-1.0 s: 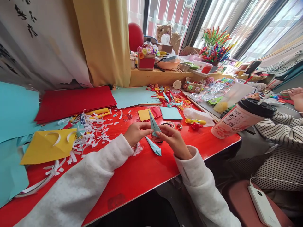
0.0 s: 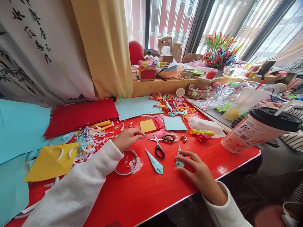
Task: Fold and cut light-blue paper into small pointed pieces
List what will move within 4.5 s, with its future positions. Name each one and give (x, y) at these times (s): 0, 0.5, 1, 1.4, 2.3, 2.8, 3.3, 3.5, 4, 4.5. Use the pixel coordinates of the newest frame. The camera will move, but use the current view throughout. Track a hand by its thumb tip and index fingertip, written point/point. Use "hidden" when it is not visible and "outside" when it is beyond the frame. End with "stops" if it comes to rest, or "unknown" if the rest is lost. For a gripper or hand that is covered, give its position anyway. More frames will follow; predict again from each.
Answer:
folded light-blue pointed paper piece: (179, 158) (180, 164) (177, 163) stops
light-blue square paper sheet: (174, 124) (174, 124) (174, 124) (174, 124) (174, 124) (170, 122) (163, 111) (148, 129) (146, 148) (143, 154)
left hand: (143, 135)/(145, 136) (147, 128)/(148, 129) (167, 128)/(168, 124) (168, 127)/(170, 124) (133, 143)/(134, 138) (142, 143)/(141, 142) (144, 124)/(142, 120) (142, 117)/(142, 113) (146, 124)/(148, 127) (145, 129)/(145, 129)
right hand: (178, 167)/(175, 158) (182, 162)/(177, 161) (183, 158)/(177, 154) (187, 153)/(181, 148) (153, 130)/(145, 125) (167, 129)/(168, 114) (166, 110)/(162, 104) (156, 122)/(146, 119) (146, 133)/(145, 136) (145, 135)/(147, 140)

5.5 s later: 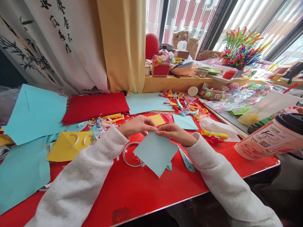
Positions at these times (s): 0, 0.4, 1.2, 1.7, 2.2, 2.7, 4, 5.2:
light-blue square paper sheet: (156, 153) (159, 153) (152, 160) (151, 160) (153, 158) (154, 158) (143, 149) (135, 168)
left hand: (159, 130)/(157, 131) (156, 133)/(153, 136) (154, 141)/(149, 142) (154, 143)/(148, 141) (152, 138)/(144, 141) (151, 140)/(147, 141) (144, 141)/(140, 140) (144, 147)/(141, 147)
right hand: (157, 133)/(156, 137) (157, 135)/(155, 136) (153, 137)/(157, 143) (152, 138)/(155, 143) (152, 135)/(155, 142) (152, 135)/(155, 142) (153, 138)/(151, 147) (147, 144)/(148, 147)

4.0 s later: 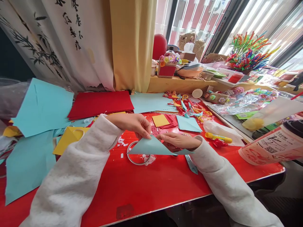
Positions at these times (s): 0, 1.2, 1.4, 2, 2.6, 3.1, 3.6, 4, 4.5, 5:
light-blue square paper sheet: (151, 147) (142, 165) (142, 163) (147, 171) (147, 169) (151, 177) (149, 175) (151, 180) (156, 189) (155, 191)
left hand: (151, 139)/(146, 138) (151, 145)/(147, 146) (152, 142)/(147, 145) (150, 143)/(148, 145) (151, 147)/(147, 148) (152, 146)/(148, 149) (153, 150)/(147, 150) (153, 147)/(152, 151) (153, 153)/(149, 154) (152, 159)/(148, 159)
right hand: (159, 137)/(156, 146) (153, 142)/(154, 145) (154, 140)/(155, 145) (154, 152)/(155, 150) (153, 146)/(154, 152) (154, 154)/(158, 153) (154, 157)/(159, 157) (155, 155)/(161, 157) (154, 157)/(157, 161) (154, 164)/(159, 166)

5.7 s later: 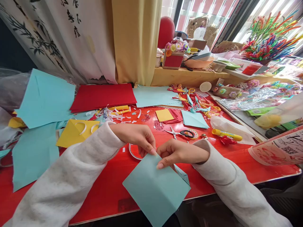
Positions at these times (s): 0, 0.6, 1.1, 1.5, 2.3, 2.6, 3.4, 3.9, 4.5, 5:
light-blue square paper sheet: (157, 189) (164, 190) (163, 191) (162, 192) (157, 176) (154, 173) (157, 174) (157, 182) (159, 179) (145, 172)
left hand: (157, 156)/(151, 157) (159, 159)/(155, 155) (159, 168)/(152, 160) (157, 165)/(152, 161) (156, 155)/(150, 153) (155, 151)/(148, 149) (157, 149)/(153, 151) (159, 149)/(155, 152) (159, 148)/(155, 145) (157, 152)/(153, 148)
right hand: (159, 169)/(160, 167) (162, 168)/(166, 167) (157, 165)/(167, 168) (156, 161)/(165, 165) (154, 151)/(159, 156) (156, 146)/(158, 153) (157, 155)/(165, 156) (158, 153)/(165, 156) (158, 149)/(165, 153) (157, 144)/(161, 153)

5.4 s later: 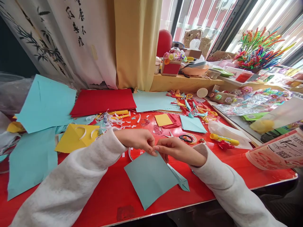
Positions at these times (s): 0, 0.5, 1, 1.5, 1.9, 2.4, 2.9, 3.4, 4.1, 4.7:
light-blue square paper sheet: (151, 178) (152, 172) (153, 169) (152, 165) (152, 164) (150, 163) (149, 161) (149, 159) (151, 155) (149, 157)
left hand: (158, 156)/(150, 152) (159, 151)/(149, 151) (157, 149)/(150, 150) (157, 145)/(150, 147) (156, 144)/(150, 146) (156, 144)/(150, 146) (155, 141)/(150, 143) (154, 140)/(151, 142) (156, 140)/(146, 144) (154, 144)/(148, 146)
right hand: (156, 148)/(160, 156) (156, 146)/(162, 151) (156, 146)/(160, 150) (157, 143)/(157, 144) (157, 143)/(157, 144) (158, 144)/(155, 145) (158, 141)/(154, 143) (157, 141)/(155, 142) (158, 140)/(155, 140) (157, 143)/(154, 147)

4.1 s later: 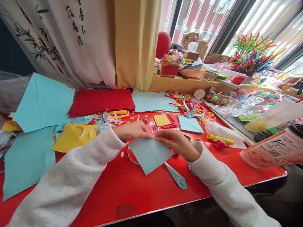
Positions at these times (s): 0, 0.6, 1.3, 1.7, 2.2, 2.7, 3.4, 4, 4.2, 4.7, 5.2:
light-blue square paper sheet: (150, 154) (148, 156) (150, 152) (150, 153) (151, 150) (152, 151) (151, 150) (153, 147) stops
right hand: (157, 139)/(154, 140) (156, 143)/(153, 146) (157, 140)/(154, 142) stops

